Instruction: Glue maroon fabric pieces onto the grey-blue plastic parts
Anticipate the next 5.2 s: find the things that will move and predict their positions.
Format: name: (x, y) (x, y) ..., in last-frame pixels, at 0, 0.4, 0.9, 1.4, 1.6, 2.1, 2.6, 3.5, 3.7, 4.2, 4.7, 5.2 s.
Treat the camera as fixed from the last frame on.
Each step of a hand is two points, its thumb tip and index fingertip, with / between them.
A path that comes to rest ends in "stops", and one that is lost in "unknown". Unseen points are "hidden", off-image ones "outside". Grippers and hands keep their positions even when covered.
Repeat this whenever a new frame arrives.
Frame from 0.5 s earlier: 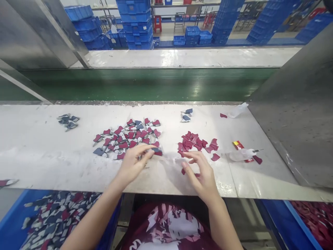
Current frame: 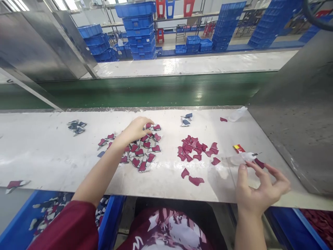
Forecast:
clear plastic glue bottle: (242, 158) (242, 158) (249, 158) (255, 182) (244, 187) (197, 170) (190, 165) (197, 168) (194, 168) (187, 168) (187, 166) (231, 162)
grey-blue plastic part: (186, 123) (186, 123) (185, 124) (176, 148) (175, 151) (172, 158) (172, 156) (172, 156) (173, 156) (172, 157) (171, 157) (174, 155)
left hand: (151, 130)/(153, 126) (181, 122)/(186, 116) (186, 131)/(187, 123) (177, 145)/(183, 145) (170, 158)/(183, 161) (170, 160)/(170, 155) (170, 160)/(170, 157) (172, 160)/(170, 157) (171, 161)/(170, 158) (170, 160)/(170, 158) (170, 160)/(170, 159) (172, 158)/(171, 156)

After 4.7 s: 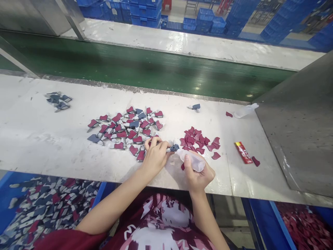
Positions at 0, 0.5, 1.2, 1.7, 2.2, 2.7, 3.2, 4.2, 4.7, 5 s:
clear plastic glue bottle: (194, 160) (238, 160) (235, 160) stops
grey-blue plastic part: (174, 148) (177, 146) (179, 151) (183, 156) (185, 156) (185, 155) (186, 155) (185, 153) (181, 144) (185, 142)
maroon fabric piece: (196, 173) (196, 173) (196, 172) (191, 158) (186, 160) (187, 159) (188, 159) (189, 157) (186, 150) (184, 146)
left hand: (170, 150)/(171, 149) (174, 149)/(173, 146) (176, 153)/(176, 148) (178, 158)/(183, 152) (180, 161)/(184, 153) (181, 161)/(182, 152) (184, 161)/(182, 152) (185, 157)/(185, 149) (181, 150)/(182, 143) (158, 99)/(159, 98)
right hand: (186, 156)/(189, 153) (227, 157)/(244, 162) (195, 174)/(195, 169) (190, 159)/(192, 157) (189, 159)/(189, 159) (190, 158)/(190, 159) (189, 160)/(189, 161) (193, 156)/(185, 147) (186, 148)/(183, 140) (189, 147)/(186, 138)

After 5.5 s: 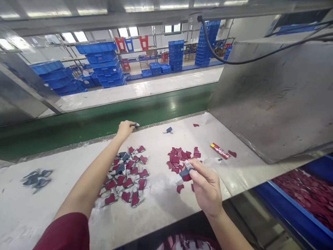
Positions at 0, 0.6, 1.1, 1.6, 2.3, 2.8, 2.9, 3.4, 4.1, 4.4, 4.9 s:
grey-blue plastic part: (185, 172) (184, 173) (180, 186) (173, 183) (170, 180) (172, 186) (172, 186) (169, 178) (70, 197) (69, 211) (69, 211)
grey-blue plastic part: (135, 125) (160, 140) (160, 140) (160, 140) (160, 140) (160, 140) (160, 140) (160, 140) (160, 140) (160, 140) (164, 144)
maroon fabric piece: (187, 178) (185, 178) (181, 192) (178, 183) (172, 178) (170, 182) (171, 180) (171, 181) (72, 197) hidden hidden
left hand: (139, 124)/(138, 121) (172, 173)/(177, 164) (180, 195)/(178, 185) (172, 189)/(171, 181) (166, 184)/(167, 178) (169, 187)/(171, 181) (168, 186)/(170, 180) (166, 184)/(168, 175) (67, 198)/(65, 197) (108, 156)/(105, 152) (161, 145)/(163, 143)
right hand: (190, 169)/(183, 163) (190, 174)/(186, 166) (184, 184)/(180, 180) (173, 188)/(171, 174) (172, 188)/(172, 165) (173, 186)/(169, 183) (173, 185)/(169, 183) (173, 181)/(169, 170) (204, 165)/(207, 159) (204, 169)/(206, 162) (198, 169)/(206, 158)

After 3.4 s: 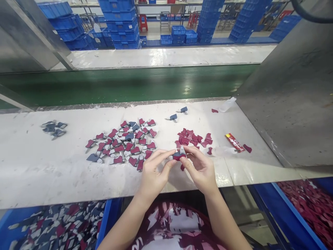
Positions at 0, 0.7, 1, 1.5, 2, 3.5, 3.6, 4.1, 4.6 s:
clear plastic glue bottle: (224, 151) (224, 151) (224, 151) (232, 148) (214, 165) (205, 163) (206, 163) (199, 163) (195, 161)
grey-blue plastic part: (178, 155) (82, 150) (82, 160) stops
grey-blue plastic part: (173, 117) (173, 117) (173, 117) (176, 122) (177, 163) (177, 156) stops
maroon fabric piece: (180, 158) (83, 150) hidden hidden hidden hidden hidden hidden hidden
left hand: (175, 159)/(178, 151) (80, 150)/(78, 149) (118, 121)/(115, 117) (172, 123)/(175, 121) (175, 163)/(175, 156) (173, 160)/(175, 155) (173, 160)/(175, 155) (169, 160)/(175, 155) (169, 160)/(174, 155)
right hand: (182, 158)/(180, 148) (217, 151)/(223, 146) (214, 155)/(216, 149) (207, 154)/(219, 144) (203, 163)/(210, 154) (198, 159)/(199, 158) (199, 159)/(199, 158) (193, 159)/(192, 158) (189, 158)/(190, 155)

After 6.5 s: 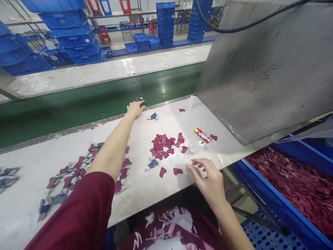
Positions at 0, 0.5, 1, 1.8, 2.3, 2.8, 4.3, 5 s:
grey-blue plastic part: (152, 164) (152, 164) (155, 164) (154, 166) (155, 174) (152, 178) hidden hidden
grey-blue plastic part: (139, 99) (149, 115) (152, 117) stops
maroon fabric piece: (178, 171) (176, 171) (163, 165) (159, 168) (161, 173) (161, 175) hidden hidden
pile of maroon and grey-blue parts: (81, 172) (81, 172) (81, 172) (81, 172) (81, 172) (81, 172) (89, 179) (88, 186)
left hand: (145, 106)/(142, 102) (150, 122)/(149, 122) (151, 169)/(152, 164) (155, 172)/(153, 167) (154, 177)/(156, 172) (152, 183)/(152, 179) (117, 157)/(121, 146) (78, 176)/(91, 169)
right hand: (190, 165)/(193, 160) (175, 171)/(173, 172) (161, 165)/(165, 166) (159, 169)/(160, 169) (159, 175)/(155, 167) (157, 179)/(152, 172) (126, 155)/(129, 155) (75, 208)/(90, 180)

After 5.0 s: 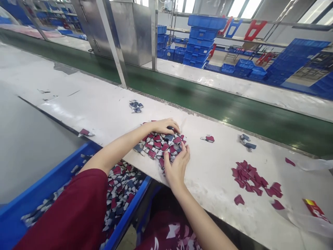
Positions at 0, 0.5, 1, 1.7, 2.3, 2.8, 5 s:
grey-blue plastic part: (244, 138) (244, 138) (244, 138) (244, 138) hidden hidden (209, 144)
pile of maroon and grey-blue parts: (161, 143) (111, 159) (106, 185) (106, 185) (107, 190) (115, 175) (98, 191)
grey-blue part with maroon fabric: hidden (162, 137) (162, 137) (126, 135) hidden hidden hidden
grey-blue part with maroon fabric: hidden (115, 123) (115, 123) (119, 134) hidden hidden hidden
grey-blue part with maroon fabric: hidden (126, 125) (126, 125) (123, 133) hidden hidden hidden
left hand: (174, 134)/(180, 136) (116, 148)/(124, 147) (103, 115)/(110, 116) (116, 125)/(123, 128) (104, 175)/(106, 166) (131, 156)/(129, 148) (205, 147)/(208, 150)
right hand: (167, 151)/(181, 143) (100, 189)/(109, 166) (195, 137)/(203, 131) (117, 138)/(122, 127) (113, 198)/(103, 186) (130, 166)/(129, 157) unknown

